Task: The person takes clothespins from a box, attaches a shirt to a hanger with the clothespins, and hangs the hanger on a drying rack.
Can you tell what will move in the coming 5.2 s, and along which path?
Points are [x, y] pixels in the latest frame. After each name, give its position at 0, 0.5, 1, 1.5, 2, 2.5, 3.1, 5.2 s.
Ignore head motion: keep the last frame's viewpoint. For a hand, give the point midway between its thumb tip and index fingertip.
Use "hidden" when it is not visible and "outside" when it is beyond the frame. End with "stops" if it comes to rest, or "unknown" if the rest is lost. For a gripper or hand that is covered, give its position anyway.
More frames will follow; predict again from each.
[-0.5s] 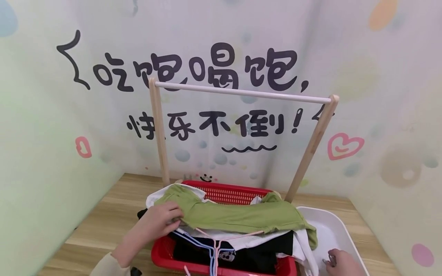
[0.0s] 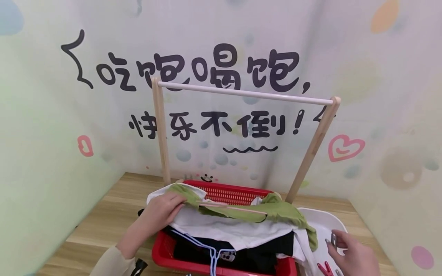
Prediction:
green T-shirt: [238, 212] [237, 210] [218, 210] [248, 211] [247, 211] [248, 211] [234, 211] [237, 213]
pink hanger: [224, 205] [228, 186] [229, 179] [230, 184] [230, 184] [229, 182] [228, 185] [227, 187]
gray clothespin: [334, 241] [274, 223] [218, 196] [195, 185] [193, 189] [193, 189] stops
red clothespin: hidden hidden hidden hidden hidden hidden [329, 268] [333, 258]
right hand: [326, 239] [272, 219] [216, 195] [192, 185] [190, 187] [190, 188] [248, 202] [327, 260]

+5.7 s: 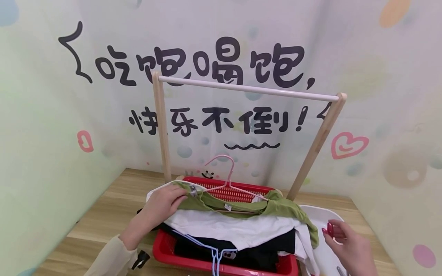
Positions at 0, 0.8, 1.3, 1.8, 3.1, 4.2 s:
green T-shirt: [238, 211] [238, 211] [237, 211] [237, 212] [241, 194] [261, 182]
pink hanger: [229, 185] [228, 185] [228, 185] [228, 186] [239, 152] [274, 121]
gray clothespin: [193, 190] [193, 190] [193, 191] [193, 192] [203, 156] [237, 118]
red clothespin: [330, 229] [293, 202] [278, 198] [276, 199] [291, 173] [324, 154]
left hand: [187, 197] [188, 197] [188, 198] [188, 198] [196, 164] [228, 127]
right hand: [324, 230] [293, 201] [278, 196] [276, 198] [296, 185] [325, 170]

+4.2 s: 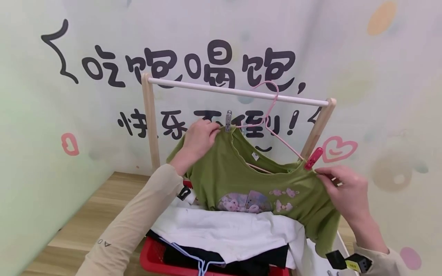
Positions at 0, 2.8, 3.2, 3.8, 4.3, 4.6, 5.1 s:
white T-shirt: [228, 232] [228, 232] [223, 228] [228, 216] [226, 214] [225, 213] [238, 218]
blue hanger: [204, 262] [204, 262] [204, 254] [215, 207] [214, 203] stops
red clothespin: [314, 158] [308, 168] stops
gray clothespin: hidden hidden [337, 264] [317, 250] [262, 230] [237, 225] [187, 218]
left hand: [219, 130] [161, 236] [163, 228] [167, 206] [169, 202] stops

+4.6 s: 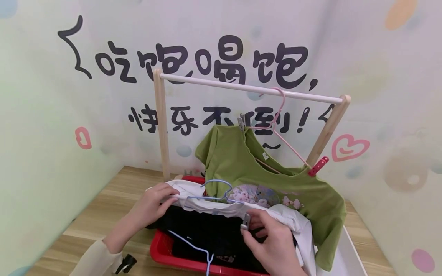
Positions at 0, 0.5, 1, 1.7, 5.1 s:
white T-shirt: [235, 209] [248, 214] [244, 214] [244, 214] [236, 210]
gray clothespin: [246, 222] [197, 212] [182, 199] [180, 199] [179, 194]
right hand: [242, 222] [196, 212] [178, 198] [176, 197] [339, 272]

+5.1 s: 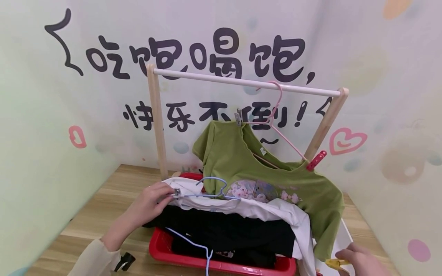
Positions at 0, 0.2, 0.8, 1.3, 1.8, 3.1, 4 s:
white T-shirt: [235, 207] [235, 207] [233, 207] [231, 207] [230, 208] [234, 194] [253, 178]
blue hanger: [220, 195] [220, 196] [221, 196] [222, 197] [222, 198] [233, 156] [261, 104]
gray clothespin: [177, 192] [177, 193] [177, 193] [177, 196] [177, 196] [187, 155] [216, 101]
yellow clothespin: [336, 264] [328, 250] [283, 217] [266, 204] [263, 205] [280, 169] [311, 120]
left hand: [174, 197] [174, 197] [174, 196] [174, 197] [174, 198] [184, 162] [211, 108]
right hand: [337, 265] [323, 245] [286, 217] [269, 204] [264, 204] [287, 185] [317, 139]

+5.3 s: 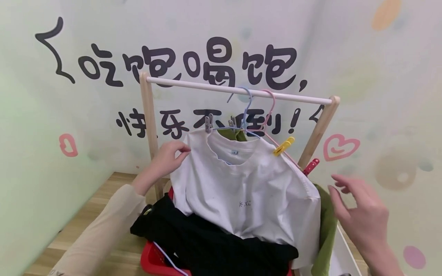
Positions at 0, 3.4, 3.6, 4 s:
blue hanger: [174, 265] [212, 217] [215, 215] [218, 208]
pink clothespin: hidden hidden [299, 247] [250, 228]
left hand: [188, 151] [149, 208] [150, 205] [150, 202]

